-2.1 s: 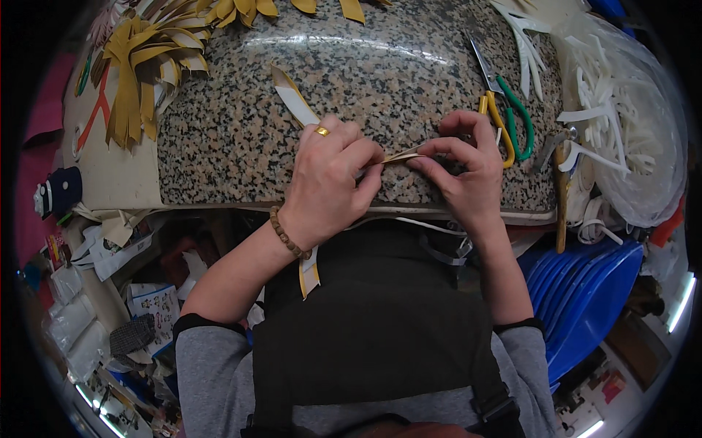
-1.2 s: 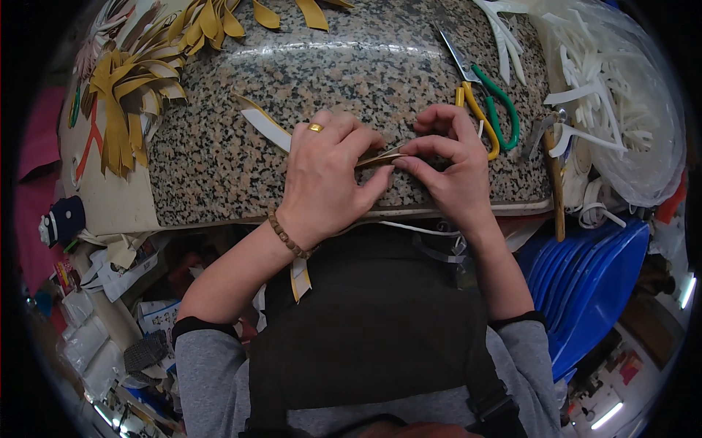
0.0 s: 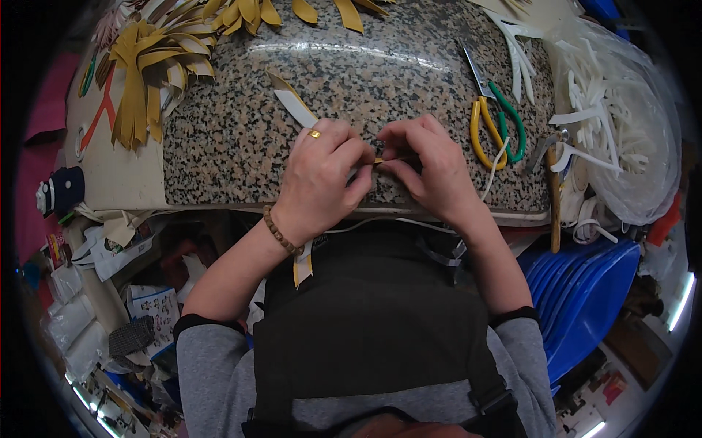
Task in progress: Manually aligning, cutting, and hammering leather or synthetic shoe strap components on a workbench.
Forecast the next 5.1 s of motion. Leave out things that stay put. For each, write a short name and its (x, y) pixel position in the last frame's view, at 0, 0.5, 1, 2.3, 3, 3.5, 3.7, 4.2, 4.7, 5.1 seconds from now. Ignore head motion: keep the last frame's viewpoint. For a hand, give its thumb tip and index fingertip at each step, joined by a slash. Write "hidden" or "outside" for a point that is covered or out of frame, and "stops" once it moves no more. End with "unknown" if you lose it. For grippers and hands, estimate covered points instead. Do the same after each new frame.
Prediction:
yellow Y-shaped strap with white lining: (356, 162) (354, 163) (361, 162) (365, 161) (368, 160) (368, 158) (366, 157) (371, 159) (367, 151) (365, 153)
wooden-handled hammer: (554, 175) (554, 175) (554, 175) (594, 149) (458, 171) (437, 165) (437, 168) (466, 198) (445, 215) (439, 185)
left hand: (362, 164)/(364, 157) (361, 169)/(366, 158) (365, 167)/(365, 158) (362, 174)/(371, 148) (364, 174)/(367, 153) (363, 175)/(354, 167) (367, 176)/(357, 165) (371, 170)/(362, 167) (361, 154)/(355, 156) (357, 156)/(358, 158)
right hand: (389, 168)/(386, 133) (391, 164)/(383, 133) (412, 166)/(421, 138) (603, 157)/(594, 142) (435, 172)/(425, 145) (428, 168)/(416, 143) (424, 163)/(415, 139) (453, 194)/(443, 174) (439, 209)/(411, 171) (431, 183)/(403, 152)

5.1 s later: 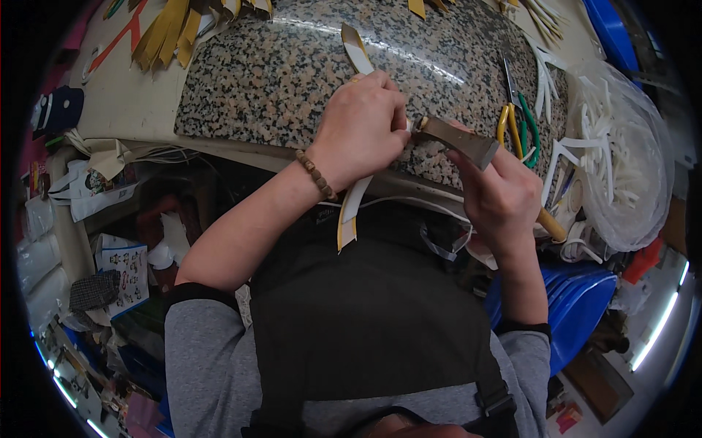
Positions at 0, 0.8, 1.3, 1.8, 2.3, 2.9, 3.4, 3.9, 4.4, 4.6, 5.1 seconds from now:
yellow Y-shaped strap with white lining: (399, 126) (395, 125) (392, 124) (399, 124) (367, 77) (408, 45) (409, 26) (411, 26) outside stops
wooden-handled hammer: (477, 162) (475, 157) (475, 151) (532, 134) (529, 133) stops
left hand: (391, 127)/(391, 129) (387, 129)/(376, 128) (382, 124)/(374, 122) (414, 127)/(414, 117) (367, 36)/(393, 47) (422, 44)/(423, 42) (418, 15)/(425, 18) (412, 10)/(385, 5) (384, 92)/(373, 63) (382, 92)/(369, 63) (358, 35)/(329, 4)
right hand: (461, 164)/(447, 127) (461, 165)/(450, 133) (457, 154)/(459, 140) (523, 122)/(534, 113) (524, 111)/(533, 104) (425, 102)/(444, 87) (444, 96)/(452, 88) (452, 62)/(454, 59) outside outside outside

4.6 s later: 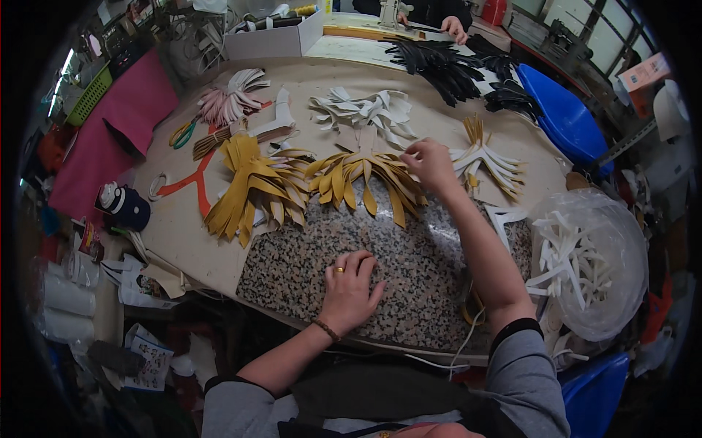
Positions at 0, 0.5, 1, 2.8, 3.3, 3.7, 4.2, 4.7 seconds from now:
yellow Y-shaped strap with beige tab: (367, 159) (378, 166) (397, 281) (413, 281) stops
white V-shaped lining strip: hidden hidden (500, 229) (503, 226) (453, 249) (419, 237) (427, 287) (328, 258)
bunch of white V-shaped strips: (499, 218) (499, 218) (499, 218) (504, 230) (480, 238) (540, 234) (518, 257) (518, 257)
translucent backing film strip: hidden hidden hidden hidden hidden hidden (432, 279) (480, 363)
left hand: (381, 284)/(372, 264) (362, 257)/(344, 236) (380, 285)/(387, 275) (418, 288)/(421, 282) (459, 241)/(467, 242) (413, 226)/(422, 229) (425, 274)/(438, 276) (318, 244)/(332, 239)
right hand: (404, 155)/(411, 153) (390, 189)/(396, 180) (405, 323)/(413, 308) (499, 223)/(507, 219) (471, 260)/(475, 246) (543, 244)/(547, 231) (429, 284)/(434, 281) (499, 368)/(500, 356)

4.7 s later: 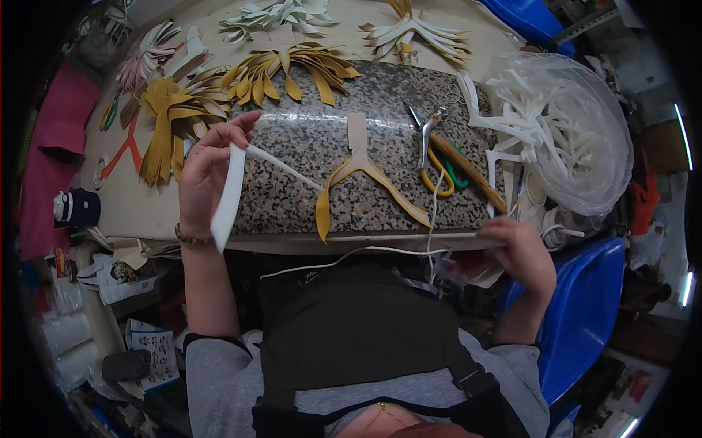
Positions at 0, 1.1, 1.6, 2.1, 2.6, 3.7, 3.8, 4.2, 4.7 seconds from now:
white V-shaped lining strip: (238, 147) (361, 158) (356, 155) (357, 154) (357, 153) stops
left hand: (232, 141)/(245, 130) (351, 173)/(350, 164) (343, 172)/(344, 164) (342, 173)/(346, 164) (341, 172)/(347, 162) (336, 184)/(362, 162) (337, 184)/(363, 163) (334, 185)/(357, 166) (344, 190)/(368, 167)
right hand: (484, 244)/(482, 229) (378, 172)/(380, 177) (371, 172)/(375, 181) (371, 173)/(376, 183) (371, 172)/(376, 183) (376, 185)/(376, 191) (372, 178)/(373, 186) (378, 183)/(380, 190) (397, 203)/(398, 205)

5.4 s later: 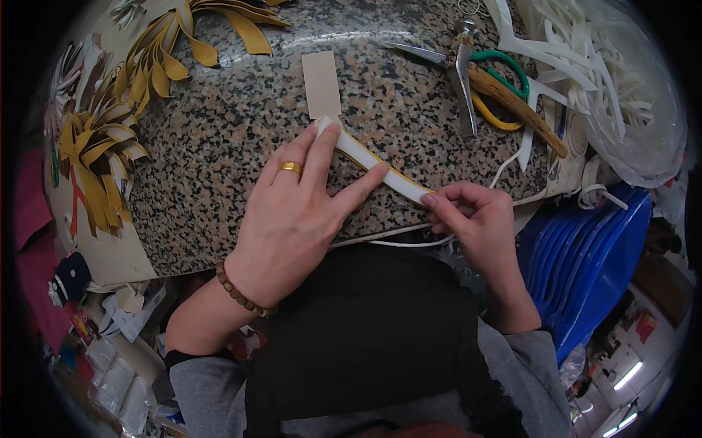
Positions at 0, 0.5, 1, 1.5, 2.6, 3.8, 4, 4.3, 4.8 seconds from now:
yellow Y-shaped strap with beige tab: (326, 125) (330, 125) (315, 145) (286, 155) (258, 173) (238, 168) (251, 174) (293, 200) (319, 189)
white V-shaped lining strip: (327, 130) (331, 129) (322, 154) (302, 155) (292, 163) (292, 148) (301, 152) (320, 162) (317, 163)
white cord: (422, 244) (422, 244) (422, 244) (422, 244) (422, 244) (422, 244) (422, 244) (432, 232) (445, 213)
left hand: (328, 192)/(383, 167) (339, 197)/(407, 178) (320, 186)/(319, 124) (255, 217)/(255, 205) (259, 225)/(256, 214) (270, 229)/(273, 202) (261, 235)/(271, 209) (248, 214)/(267, 196) (293, 156)/(306, 140)
right hand: (426, 198)/(427, 200) (423, 195)/(429, 199) (342, 149)/(345, 134) (326, 157)/(321, 144) (324, 168)/(313, 161) (297, 186)/(308, 158) (311, 168)/(327, 143) (455, 94)/(468, 91) (478, 175)/(484, 169)

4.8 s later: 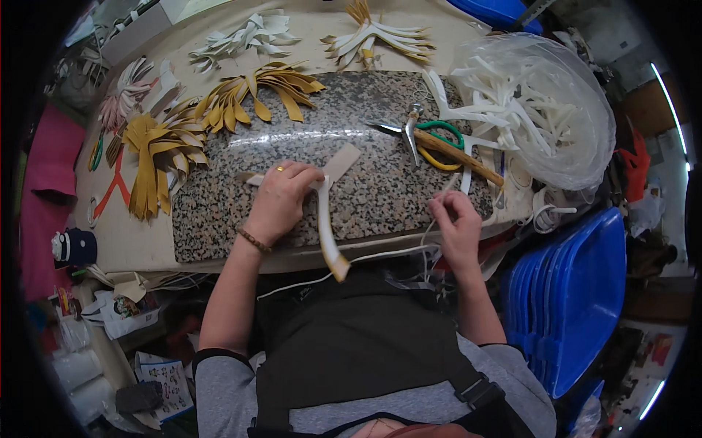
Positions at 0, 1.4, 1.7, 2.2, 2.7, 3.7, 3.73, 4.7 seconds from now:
yellow Y-shaped strap with beige tab: (326, 181) (355, 244) (355, 244) (355, 244) (355, 244) (355, 244) (355, 244) (287, 208)
white V-shaped lining strip: (324, 184) (318, 210) (318, 210) (318, 210) (318, 210) (318, 210) (318, 210) (295, 205)
white cord: (417, 249) (514, 275) (522, 227) (432, 200) (455, 234) (445, 240) (455, 243) (423, 292)
curled clear film scrap: (422, 276) (497, 288) (485, 275) (445, 234) (423, 248) hidden hidden hidden
left hand: (306, 190)/(316, 178) (412, 304)/(441, 256) (570, 233)/(567, 201) (515, 77)/(513, 84) outside (544, 200)/(538, 204) (539, 218)/(534, 222) (320, 232)/(321, 215)
right hand: (432, 203)/(437, 201) (684, 187)/(684, 179) (650, 70)/(649, 66) (453, 204)/(446, 146) (435, 267)/(427, 261) (455, 307)/(464, 301) (459, 296)/(470, 290) (362, 202)/(362, 200)

